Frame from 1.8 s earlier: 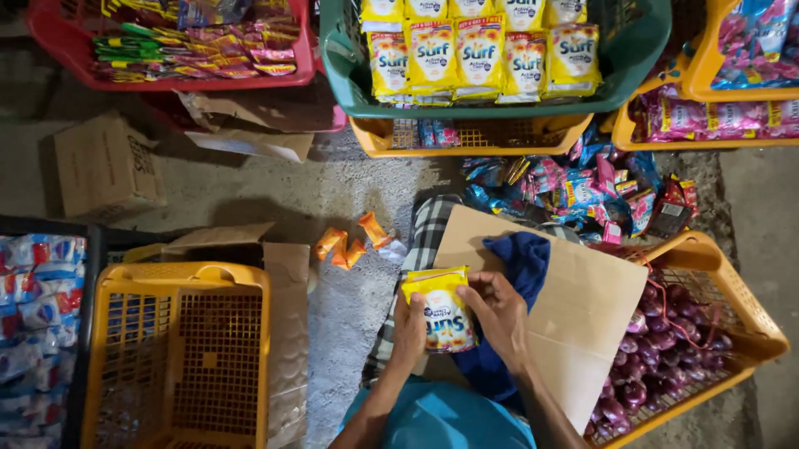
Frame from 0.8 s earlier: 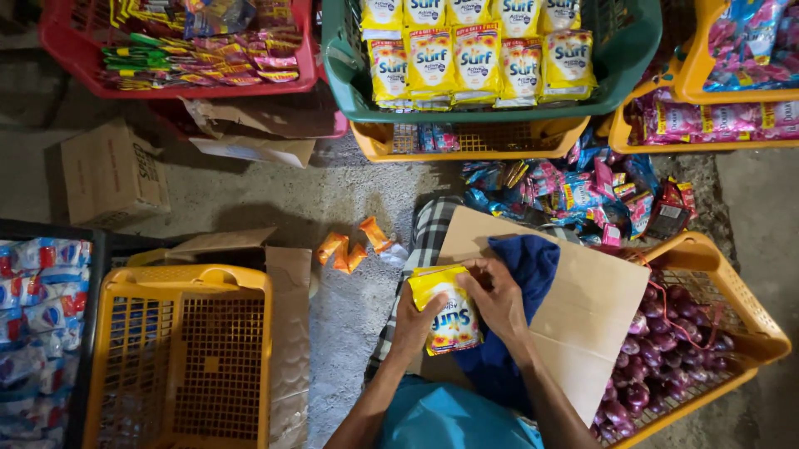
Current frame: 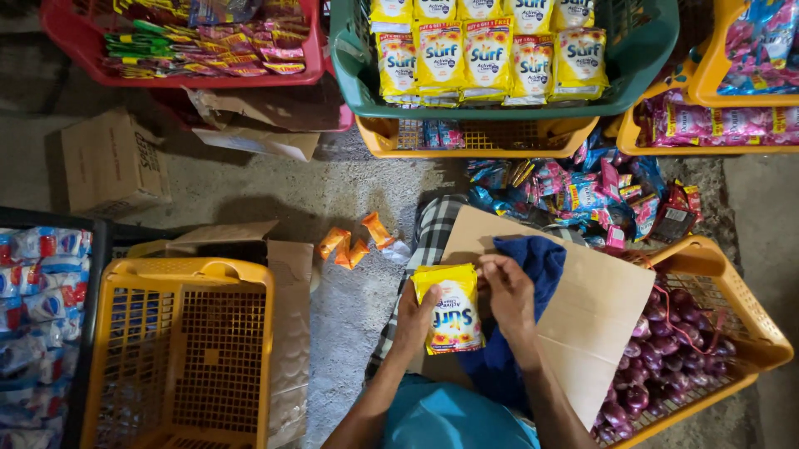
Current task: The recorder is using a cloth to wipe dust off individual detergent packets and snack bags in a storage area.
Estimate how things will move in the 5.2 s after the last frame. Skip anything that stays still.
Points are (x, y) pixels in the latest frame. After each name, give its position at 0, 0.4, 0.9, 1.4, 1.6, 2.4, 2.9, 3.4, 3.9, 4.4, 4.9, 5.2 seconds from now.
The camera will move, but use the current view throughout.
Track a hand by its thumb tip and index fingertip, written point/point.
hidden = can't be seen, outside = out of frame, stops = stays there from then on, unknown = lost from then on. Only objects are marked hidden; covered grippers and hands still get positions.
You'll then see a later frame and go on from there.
yellow Surf detergent packet bundle: (449, 309) (450, 309) (452, 310) (452, 310) (452, 309) (453, 309) (453, 307) (460, 307) (465, 309) (489, 285) (480, 280) (475, 269)
left hand: (437, 287)/(439, 276) (438, 287)/(439, 276) (442, 288)/(442, 277) (439, 287)/(440, 278) (441, 288)/(440, 278) (441, 288)/(442, 278) (433, 279)/(439, 276) (440, 278)/(444, 273) (440, 286)/(445, 273) (433, 291)/(430, 257) (438, 273)/(432, 269) (451, 297)/(436, 289)
right hand: (487, 265)/(482, 262) (486, 277)/(484, 270) (483, 273)/(480, 268) (486, 274)/(484, 270) (487, 287)/(486, 278) (481, 280)/(478, 284) (503, 293)/(495, 286) (518, 305)/(511, 296) (527, 334)/(522, 320) (541, 266)/(524, 245) (497, 228)/(494, 212) (524, 215)/(520, 200)

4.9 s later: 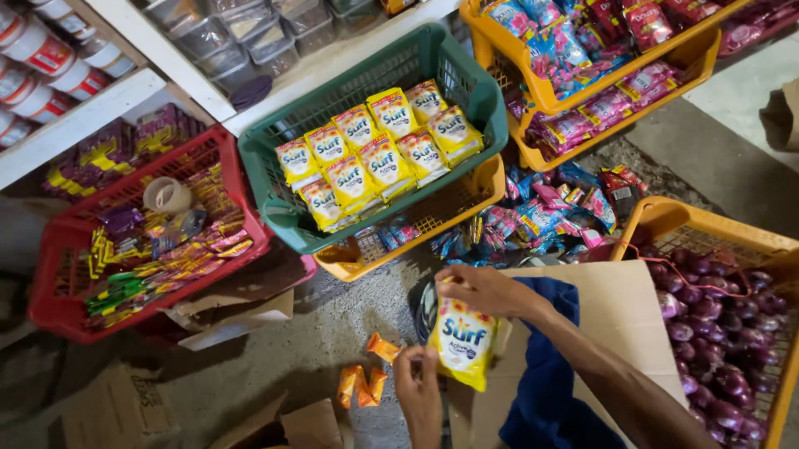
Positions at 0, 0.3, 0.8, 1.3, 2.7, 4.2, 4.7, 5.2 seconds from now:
yellow Surf detergent packet bundle: (464, 339) (459, 332) (478, 330) (477, 339) (495, 361) (484, 360) (483, 357) (448, 350)
dark blue cloth: (549, 372) (549, 372) (549, 372) (549, 372) (538, 376) (527, 392) (534, 406) (487, 389)
left hand: (430, 354)/(425, 354) (453, 370)/(438, 370) (433, 302)/(436, 295) (434, 294)/(439, 299) (497, 354)/(472, 337) (454, 348)/(479, 337) (479, 361)/(473, 340) (448, 358)/(446, 347)
right hand: (445, 287)/(440, 278) (453, 266)/(446, 257) (498, 295)/(496, 277) (492, 286)/(495, 291) (560, 348)/(553, 315) (502, 319)/(486, 299) (545, 371)/(519, 343) (495, 401)/(480, 363)

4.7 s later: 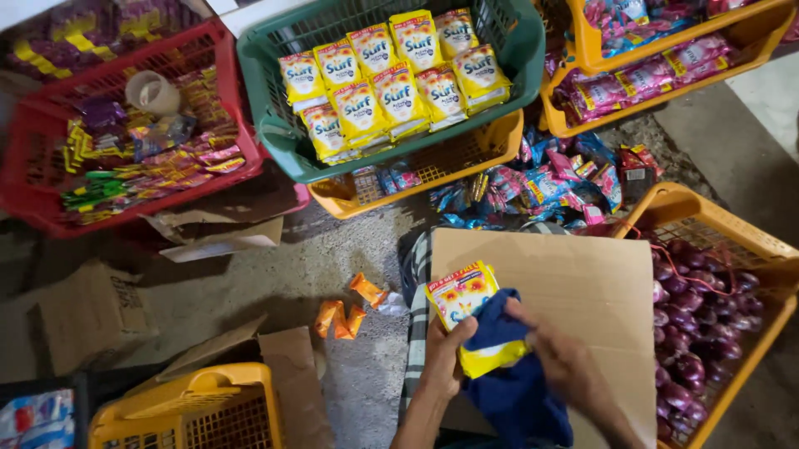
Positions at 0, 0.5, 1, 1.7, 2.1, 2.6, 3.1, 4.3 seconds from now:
yellow Surf detergent packet bundle: (474, 317) (439, 303) (443, 311) (457, 337) (444, 325) (439, 321) (441, 331) (449, 334)
dark blue cloth: (514, 372) (471, 348) (488, 361) (520, 351) (476, 363) (466, 367) (526, 350) (526, 350)
left hand: (471, 320)/(468, 298) (438, 311)/(438, 300) (430, 302)/(424, 288) (430, 319)/(450, 314) (418, 308)/(459, 301) (409, 312)/(443, 299) (421, 320)/(426, 307) (441, 321)/(438, 306)
right hand: (536, 343)/(515, 310) (479, 362)/(472, 324) (505, 351)/(504, 322) (534, 317)/(522, 313) (497, 382)/(476, 354) (493, 381)/(469, 363) (491, 319)/(489, 297) (463, 297)/(458, 288)

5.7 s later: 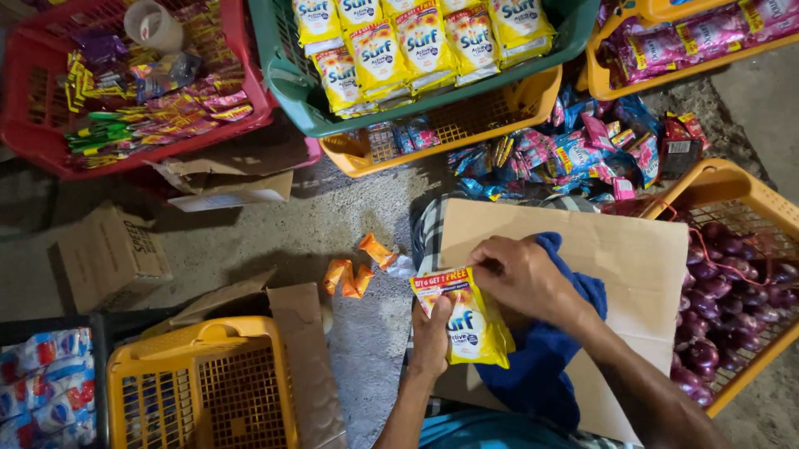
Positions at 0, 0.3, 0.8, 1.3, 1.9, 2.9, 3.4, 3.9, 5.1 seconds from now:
yellow Surf detergent packet bundle: (463, 318) (468, 328) (455, 317) (460, 321) (455, 324) (451, 313) (446, 307) (453, 303) (461, 303)
left hand: (443, 299)/(451, 285) (444, 299)/(465, 290) (421, 293)/(446, 283) (438, 303)/(446, 290) (413, 303)/(449, 290) (414, 298)/(440, 282) (414, 309)/(427, 298) (441, 308)/(420, 290) (430, 247)/(432, 248)
right hand: (477, 272)/(478, 263) (488, 279)/(483, 279) (497, 280)/(496, 268) (475, 281)/(477, 270) (476, 291)/(473, 281) (500, 316)/(499, 311) (487, 346)/(495, 328) (508, 303)/(509, 299) (498, 295)/(501, 287)

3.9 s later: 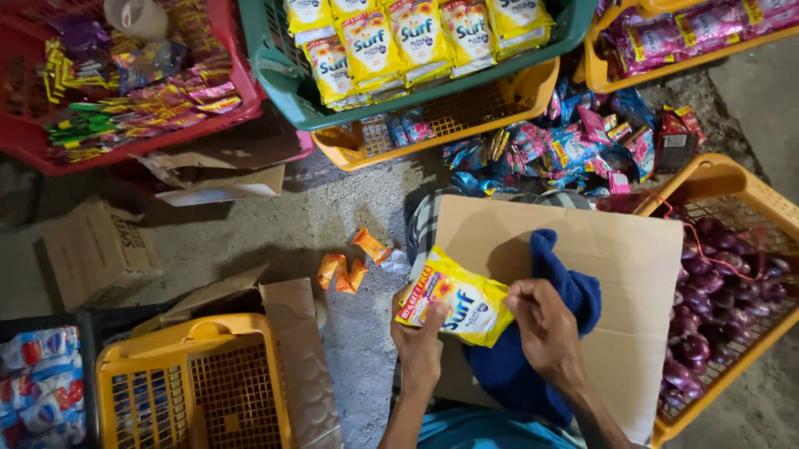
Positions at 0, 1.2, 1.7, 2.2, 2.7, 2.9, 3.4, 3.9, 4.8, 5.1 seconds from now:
left hand: (443, 306)/(422, 287) (433, 244)/(434, 245) (444, 251)/(442, 251) (428, 243)/(427, 247) (449, 248)/(441, 255) (443, 252)/(437, 252) (401, 305)/(402, 306) (401, 294)/(403, 295) (424, 315)/(423, 315) (425, 314)/(427, 317)
right hand: (510, 302)/(511, 298) (501, 293)/(503, 285) (502, 292)/(502, 288) (508, 291)/(511, 287) (509, 297)/(513, 289) (512, 336)/(524, 322) (482, 357)/(499, 354) (482, 355)/(494, 351) (478, 359)/(487, 344) (474, 357)/(489, 344)

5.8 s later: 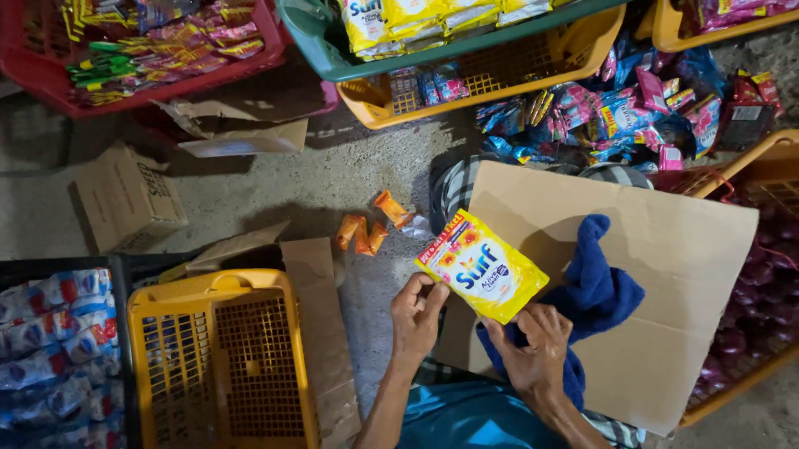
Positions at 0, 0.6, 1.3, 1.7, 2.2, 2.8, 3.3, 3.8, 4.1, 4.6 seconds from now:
dark blue cloth: (574, 308) (574, 308) (574, 308) (574, 308) (574, 308) (574, 308) (574, 308) (574, 308) (574, 308) (534, 314)
left hand: (445, 287)/(442, 289) (445, 284)/(444, 288) (477, 318)/(476, 314) (482, 320)/(485, 318) (497, 310)/(502, 318) (492, 306)/(494, 314) (479, 314)/(481, 317) (422, 272)/(426, 275) (427, 270)/(424, 266) (460, 278)/(442, 266)
right hand: (489, 326)/(502, 315) (488, 324)/(502, 312) (494, 321)/(502, 318) (501, 320)/(510, 317) (519, 313)/(524, 308) (526, 304)/(532, 295) (504, 310)/(518, 300) (504, 306)/(516, 300) (532, 302)/(533, 295) (560, 272)/(565, 239)

